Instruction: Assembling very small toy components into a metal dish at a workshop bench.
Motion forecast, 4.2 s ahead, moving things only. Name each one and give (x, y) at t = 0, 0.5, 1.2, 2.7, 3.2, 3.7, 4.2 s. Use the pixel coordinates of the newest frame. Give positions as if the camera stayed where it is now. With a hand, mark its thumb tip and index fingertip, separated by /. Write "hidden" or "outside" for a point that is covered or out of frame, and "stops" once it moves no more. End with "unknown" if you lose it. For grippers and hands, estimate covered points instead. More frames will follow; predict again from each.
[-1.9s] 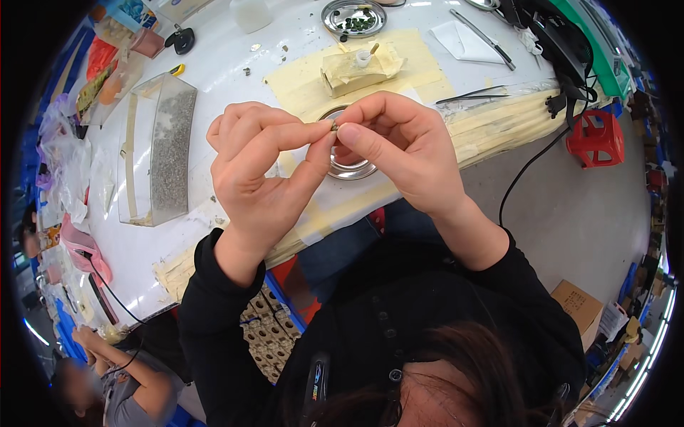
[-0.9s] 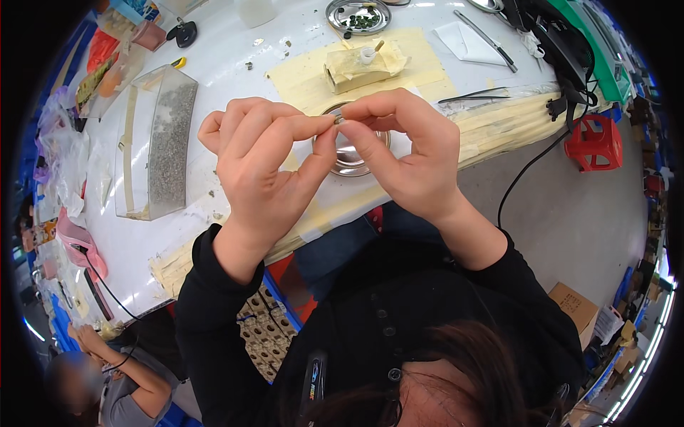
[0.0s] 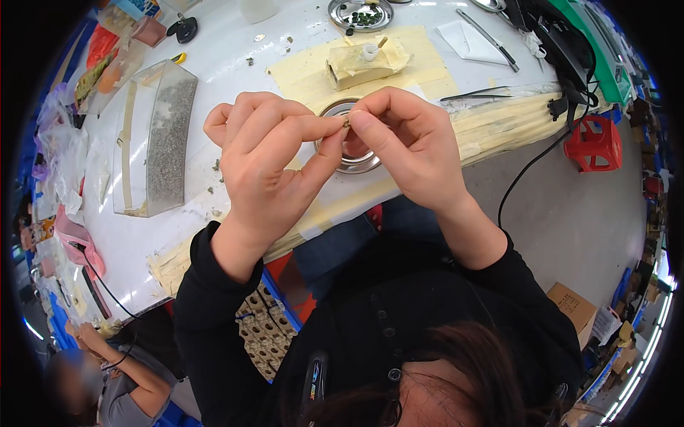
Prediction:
tiny olive-green toy component: (346, 123) (355, 131) (368, 122) (377, 139) (361, 128) (373, 135) (366, 133)
left hand: (327, 134)/(329, 124) (337, 144)/(339, 131) (353, 138)/(351, 129) (348, 151)/(353, 135) (339, 142)/(342, 131) (346, 147)/(350, 137) (341, 146)/(343, 133)
right hand: (351, 122)/(349, 124) (369, 119)/(349, 133) (378, 119)/(363, 123) (380, 116)/(363, 133) (365, 132)/(369, 120) (378, 117)/(363, 129) (370, 124)/(362, 128)

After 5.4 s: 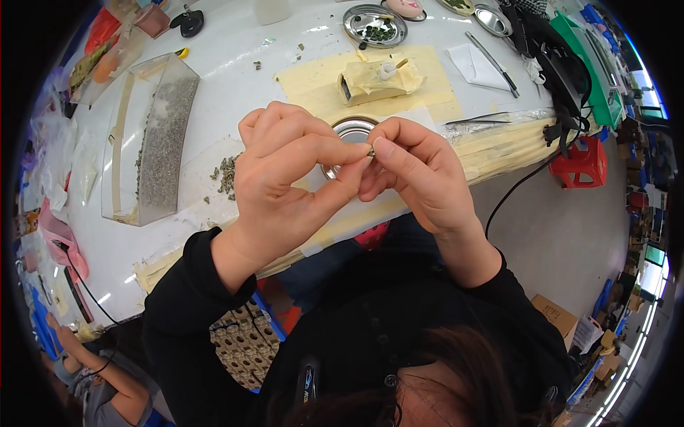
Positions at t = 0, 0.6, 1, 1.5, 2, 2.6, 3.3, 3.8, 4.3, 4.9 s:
left hand: (346, 163)/(351, 153) (346, 159)/(347, 154) (348, 165)/(354, 155) (346, 167)/(356, 155) (347, 165)/(355, 155) (347, 166)/(355, 152) (345, 163)/(352, 153) (342, 158)/(347, 151) (347, 160)/(354, 153) (338, 145)/(338, 141)
right hand: (383, 140)/(366, 151) (371, 156)/(372, 149) (387, 147)/(368, 153) (387, 147)/(368, 153) (385, 147)/(366, 155) (381, 152)/(365, 156) (378, 155)/(373, 148) (376, 157)/(373, 142) (374, 157)/(369, 145) (396, 138)/(401, 132)

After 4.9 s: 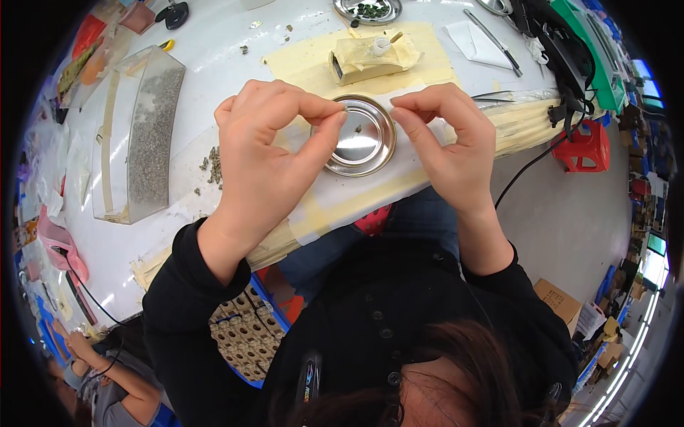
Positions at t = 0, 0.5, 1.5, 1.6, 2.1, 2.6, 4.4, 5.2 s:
left hand: (331, 125)/(331, 121) (336, 138)/(338, 129) (338, 137)/(341, 122) (342, 136)/(342, 122) (346, 137)/(343, 125) (341, 139)/(343, 130) unknown
right hand: (393, 116)/(398, 109) (367, 131)/(371, 124) (371, 125)/(367, 112) (370, 125)/(366, 112) (367, 125)/(363, 112) (366, 129)/(363, 115) (570, 115)/(563, 97) (571, 123)/(567, 112)

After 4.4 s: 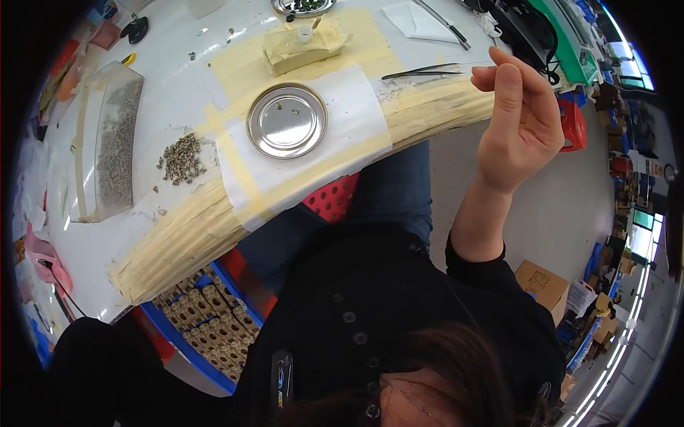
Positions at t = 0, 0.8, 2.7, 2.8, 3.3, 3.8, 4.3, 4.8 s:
tiny olive-green toy component: hidden hidden hidden hidden (208, 164) (290, 88) (270, 92) (274, 102)
right hand: (510, 68)/(500, 52) (510, 76)/(505, 65) unknown

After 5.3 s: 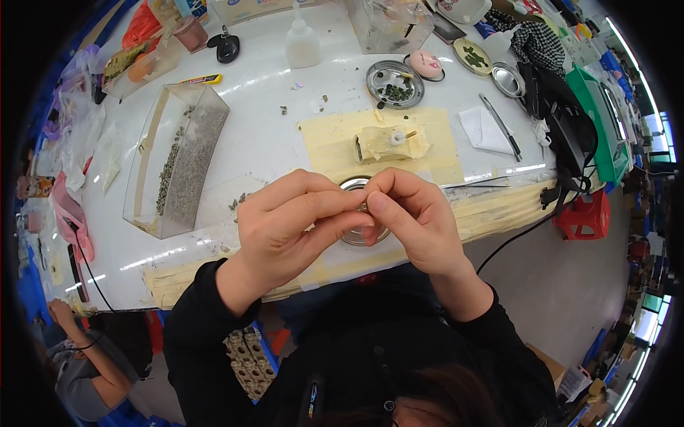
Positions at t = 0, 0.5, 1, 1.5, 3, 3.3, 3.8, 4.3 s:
tiny olive-green toy component: (363, 207) (368, 203) (367, 200) (362, 199) (360, 193) stops
glue needle with tape-wrapped handle: (409, 135) (409, 135) (409, 135) (409, 135) (425, 176) (422, 127) (411, 133) (411, 133)
left hand: (356, 214)/(359, 192) (349, 211)/(356, 196) (346, 212)/(355, 197) (349, 205)/(353, 193) (347, 202)/(352, 187) stops
right hand: (373, 198)/(364, 206) (378, 201)/(372, 202) (373, 199)/(382, 194) (400, 172)/(405, 165) (433, 170)/(434, 161) (425, 130)/(431, 122) outside outside

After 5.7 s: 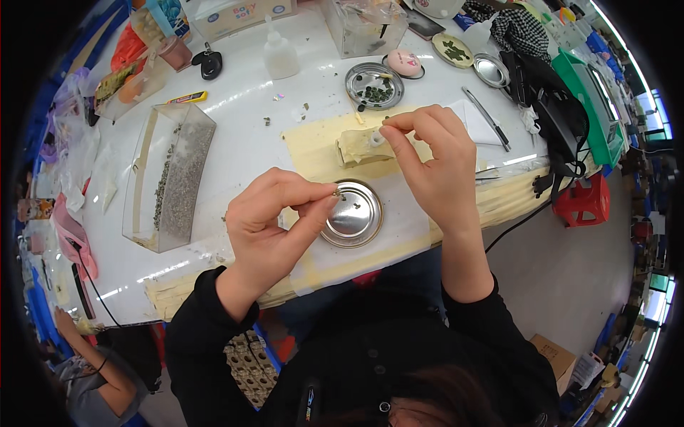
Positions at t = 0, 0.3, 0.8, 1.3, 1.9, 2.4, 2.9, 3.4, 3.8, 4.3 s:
glue needle with tape-wrapped handle: (384, 128) (402, 170) (382, 184) (379, 187) (409, 170) (382, 136) (386, 140) stops
right hand: (389, 134)/(395, 127) (407, 163)/(411, 156) (392, 177)/(385, 172) (388, 180)/(382, 174) (422, 159)/(413, 154) (387, 134)/(394, 126) (354, 195)/(345, 200) stops

